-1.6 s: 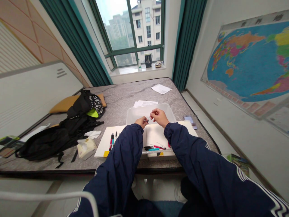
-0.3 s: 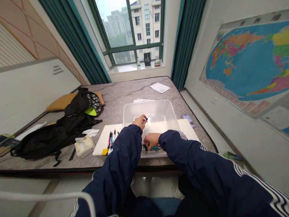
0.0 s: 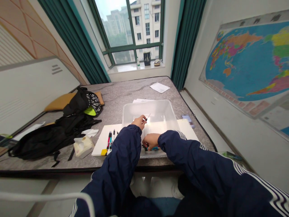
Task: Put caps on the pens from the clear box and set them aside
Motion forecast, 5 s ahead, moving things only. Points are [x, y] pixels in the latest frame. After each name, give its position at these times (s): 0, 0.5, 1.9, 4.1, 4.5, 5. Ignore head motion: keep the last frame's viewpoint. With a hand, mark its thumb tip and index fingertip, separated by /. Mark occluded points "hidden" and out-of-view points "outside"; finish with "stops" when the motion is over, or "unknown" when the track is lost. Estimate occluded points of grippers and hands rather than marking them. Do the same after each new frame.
teal and black pen: [151, 148] [144, 145] [149, 116] [145, 119] stops
black pen tip with thin refill: [146, 119] [145, 119] [145, 111] [144, 115] stops
left hand: [146, 122]/[146, 120] [145, 122]/[146, 120] [146, 118]/[150, 115] [148, 120]/[147, 120] stops
right hand: [150, 151]/[147, 148] [148, 145]/[146, 145] [152, 111]/[154, 112] unknown

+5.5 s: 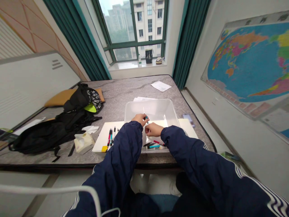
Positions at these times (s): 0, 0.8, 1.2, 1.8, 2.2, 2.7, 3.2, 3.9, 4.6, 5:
second teal pen: [154, 146] [154, 146] [154, 146] [154, 146] [154, 146] [149, 145] [148, 141] hidden hidden hidden
right hand: [149, 134]/[147, 134] [149, 116]/[148, 115] [151, 121]/[150, 122] [154, 146]/[151, 145] [160, 146]/[155, 147] [158, 145]/[155, 147] [154, 138]/[151, 139] [148, 145]/[142, 146] [142, 147]/[140, 145] [145, 146]/[143, 146]

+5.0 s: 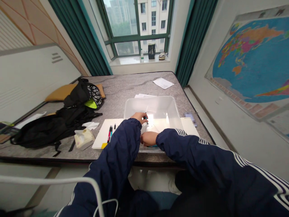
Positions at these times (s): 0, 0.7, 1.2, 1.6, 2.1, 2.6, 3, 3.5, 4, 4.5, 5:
teal and black pen: [146, 120] [146, 120] [148, 119] [147, 117] [146, 118] [145, 118] [144, 116] [146, 112] [148, 114] [155, 107] [155, 107]
black pen tip with thin refill: [146, 113] [146, 113] [147, 112] [146, 112] [145, 113] [145, 113] [143, 111] [143, 107] [145, 107] [144, 108] [142, 107]
left hand: [147, 121]/[147, 119] [149, 120]/[147, 118] [151, 119]/[148, 117] [149, 120]/[148, 118] [148, 121]/[147, 119] [148, 121]/[147, 119] [146, 118]/[146, 116] [148, 112]/[148, 110] [149, 112]/[149, 110] [143, 111]/[144, 108] [138, 109]/[142, 105]
right hand: [145, 145]/[143, 144] [149, 115]/[147, 115] [148, 116]/[148, 116] [151, 117]/[151, 118] [147, 141]/[146, 139] [146, 146]/[144, 147] [147, 128]/[149, 128] [150, 118]/[149, 116] [149, 116]/[148, 115] [156, 111]/[156, 110] [157, 110]/[156, 109]

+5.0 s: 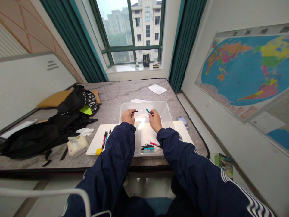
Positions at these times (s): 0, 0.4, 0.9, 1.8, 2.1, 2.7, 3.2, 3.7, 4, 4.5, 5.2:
teal and black pen: [149, 112] [148, 113] [145, 117] [142, 123] [145, 128] [146, 142] [145, 123] [147, 116] [147, 114] [146, 111] [146, 111]
black pen tip with thin refill: [136, 112] [136, 112] [137, 114] [138, 122] hidden hidden hidden hidden hidden hidden hidden
left hand: [133, 114]/[136, 110] [132, 114]/[136, 110] [133, 116]/[138, 113] [136, 125]/[139, 123] [139, 127]/[141, 126] [139, 139]/[142, 138] [141, 124]/[143, 122] [143, 120]/[144, 118] [144, 119]/[144, 118] stops
right hand: [150, 114]/[149, 113] [150, 116]/[149, 114] [148, 120]/[146, 118] [147, 125]/[145, 124] [149, 130]/[147, 130] [150, 145]/[149, 144] [149, 125]/[148, 124] [147, 114]/[148, 115] [146, 113]/[147, 113] [142, 115]/[143, 114] [143, 115]/[145, 116]

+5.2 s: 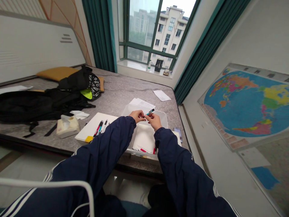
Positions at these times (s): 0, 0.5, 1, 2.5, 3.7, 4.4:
teal and black pen: [149, 113] [150, 114] [150, 114] [145, 110] [138, 107] [138, 107]
left hand: [146, 121]/[143, 117] [144, 119]/[146, 117] [146, 120]/[145, 116] [143, 116]/[143, 117] [138, 114]/[138, 115] [139, 114]/[138, 115]
right hand: [145, 116]/[146, 117] [146, 115]/[147, 117] [145, 115]/[147, 117] [145, 117]/[146, 116] [138, 154]/[132, 154] [135, 154]/[131, 154]

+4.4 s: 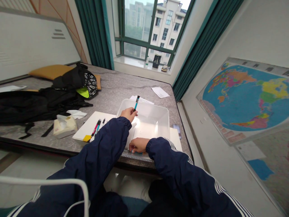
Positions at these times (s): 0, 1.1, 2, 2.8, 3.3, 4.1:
teal and black pen: [136, 105] [143, 117] [144, 115] [144, 113] [144, 116] [142, 118]
left hand: [137, 112]/[136, 113] [137, 122]/[138, 122] [142, 118]/[142, 118] [141, 117]/[141, 117] [141, 121]/[141, 120] [141, 120]/[141, 120]
right hand: [134, 152]/[130, 152] [151, 111]/[151, 112] [151, 111]/[151, 111] [150, 112]/[150, 111] [148, 112]/[149, 114] [147, 114]/[147, 119]

